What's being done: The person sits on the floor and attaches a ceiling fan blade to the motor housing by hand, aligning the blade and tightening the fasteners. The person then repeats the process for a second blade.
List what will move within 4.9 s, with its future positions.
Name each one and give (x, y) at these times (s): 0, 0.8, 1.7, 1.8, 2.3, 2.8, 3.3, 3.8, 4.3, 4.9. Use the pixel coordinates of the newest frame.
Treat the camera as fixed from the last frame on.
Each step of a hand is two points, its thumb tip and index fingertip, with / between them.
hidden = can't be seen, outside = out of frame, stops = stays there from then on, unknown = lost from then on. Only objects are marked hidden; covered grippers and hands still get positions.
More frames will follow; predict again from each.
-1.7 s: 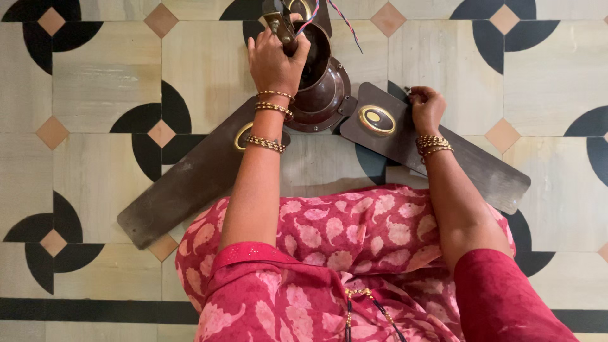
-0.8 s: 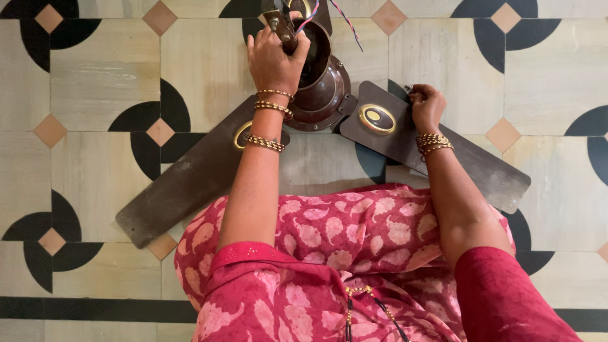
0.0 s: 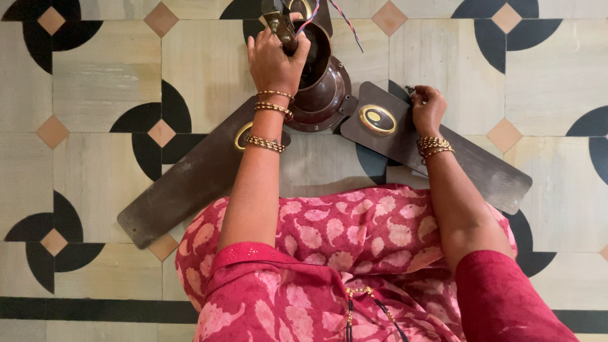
left hand: (302, 34)/(298, 16) (306, 34)/(300, 13) (318, 44)/(284, 12) (322, 56)/(277, 11) (299, 115)/(316, 114) (354, 150)/(358, 147) (359, 142)/(360, 148) (360, 142)/(362, 148) (361, 141)/(363, 146) (366, 141)/(368, 141)
right hand: (419, 95)/(417, 89) (399, 91)/(403, 99) (394, 95)/(401, 106) (394, 95)/(402, 108) (399, 95)/(406, 108) (399, 97)/(405, 109) (398, 97)/(405, 110) (400, 98)/(406, 111) (402, 96)/(407, 109) (407, 93)/(413, 107)

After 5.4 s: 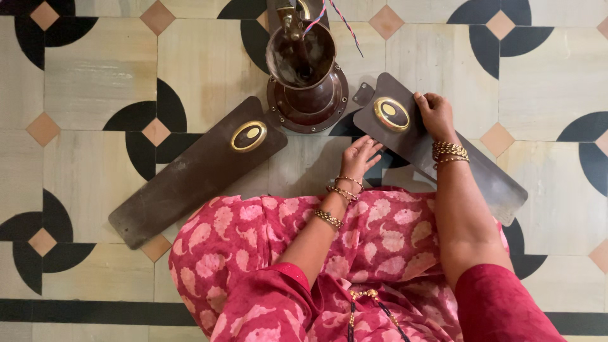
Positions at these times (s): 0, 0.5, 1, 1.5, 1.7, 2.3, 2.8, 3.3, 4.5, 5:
brown fan blade with gold oval emblem: (435, 150) (443, 152) (451, 158) (458, 165) (460, 171) (460, 177) (451, 170) (446, 161) stops
left hand: (370, 142)/(372, 136) (385, 141)/(388, 133) (400, 144)/(401, 137) (410, 148)/(408, 142) (414, 150)/(412, 144) (417, 155)/(413, 150) (428, 164)/(418, 156) (423, 158)/(414, 149) (430, 158)/(415, 144) (428, 158)/(414, 145)
right hand: (417, 94)/(418, 105) (433, 92)/(435, 104) (449, 96)/(449, 107) (461, 104)/(460, 112) (465, 109)/(464, 119) (468, 118)/(468, 129) (474, 117)/(469, 128) (466, 124)/(465, 124) (462, 127)/(461, 121) (461, 129)/(461, 123)

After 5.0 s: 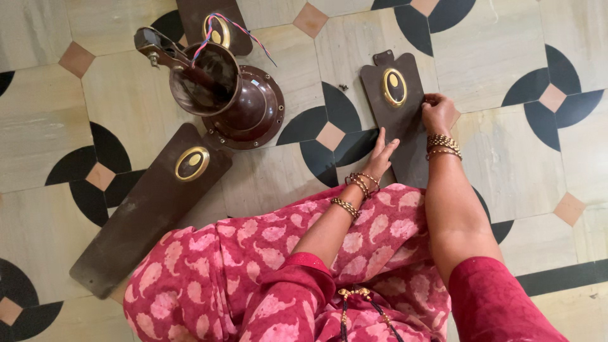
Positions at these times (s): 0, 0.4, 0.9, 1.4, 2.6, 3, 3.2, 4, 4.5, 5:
small metal washer: hidden hidden hidden hidden (285, 97) (283, 96) (283, 96) (302, 93) (339, 90) (347, 88)
left hand: (395, 141)/(381, 129) (394, 142)/(380, 130) (370, 142)/(358, 128) (297, 149)/(288, 126) (267, 150)/(248, 123) stops
right hand: (426, 103)/(425, 97) (426, 104)/(426, 97) (422, 94)/(426, 88) (350, 94)/(348, 90) (292, 101)/(292, 93) (284, 96)/(290, 94) (283, 94)/(290, 94) (302, 90)/(300, 89) (342, 88)/(339, 84) (348, 90)/(349, 87)

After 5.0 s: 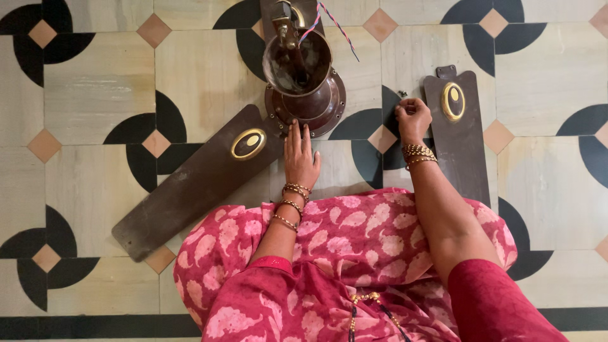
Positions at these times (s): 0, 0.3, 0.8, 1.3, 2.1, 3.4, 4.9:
left hand: (317, 152)/(305, 124) (317, 152)/(305, 124) (317, 152)/(305, 124) (318, 152)/(305, 124) (314, 152)/(305, 125) (288, 148)/(284, 125) (293, 153)/(263, 121)
right hand: (400, 107)/(402, 104) (400, 105)/(402, 104) (401, 104)/(403, 104) (403, 103)/(404, 103) (419, 114)/(423, 109) (443, 150)/(452, 133) (305, 100)/(309, 73)

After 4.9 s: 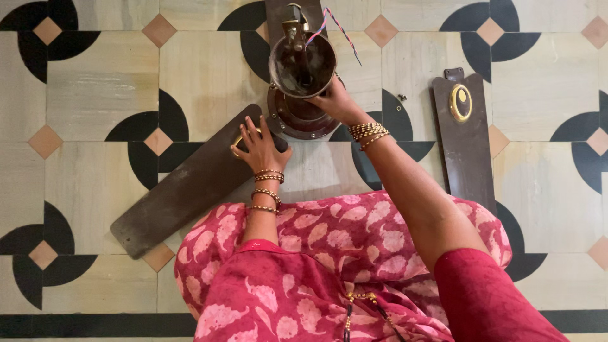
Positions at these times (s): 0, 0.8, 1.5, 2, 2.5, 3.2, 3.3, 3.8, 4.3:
brown ceiling fan motor with downrod and two blades: (304, 98) (305, 98) (304, 98) (301, 102) (295, 113) (302, 111) (303, 112) stops
left hand: (289, 149)/(260, 116) (281, 149)/(260, 107) (268, 144)/(259, 98) (263, 141)/(257, 96) (256, 151)/(252, 110) (307, 143)/(277, 111) (309, 141)/(279, 111) (312, 137)/(280, 110) (320, 130)/(292, 102)
right hand: (303, 96)/(308, 69) (305, 96)/(305, 84) (305, 97)/(307, 75) (303, 100)/(302, 81) (298, 114)/(295, 92) (307, 110)/(302, 98) (308, 109)/(303, 96) (311, 103)/(305, 92) (313, 109)/(307, 90)

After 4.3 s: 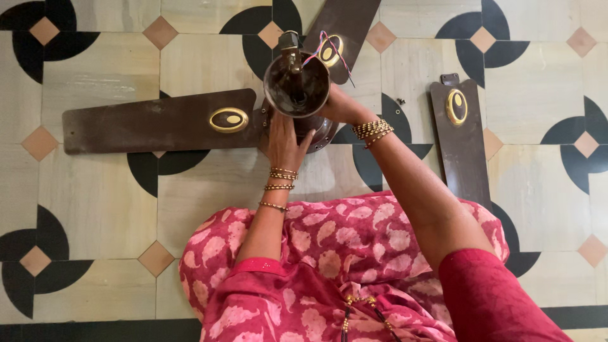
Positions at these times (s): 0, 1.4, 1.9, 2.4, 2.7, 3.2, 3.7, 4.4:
left hand: (313, 132)/(285, 104) (311, 125)/(304, 102) stops
right hand: (306, 110)/(301, 91) (342, 109)/(342, 101) stops

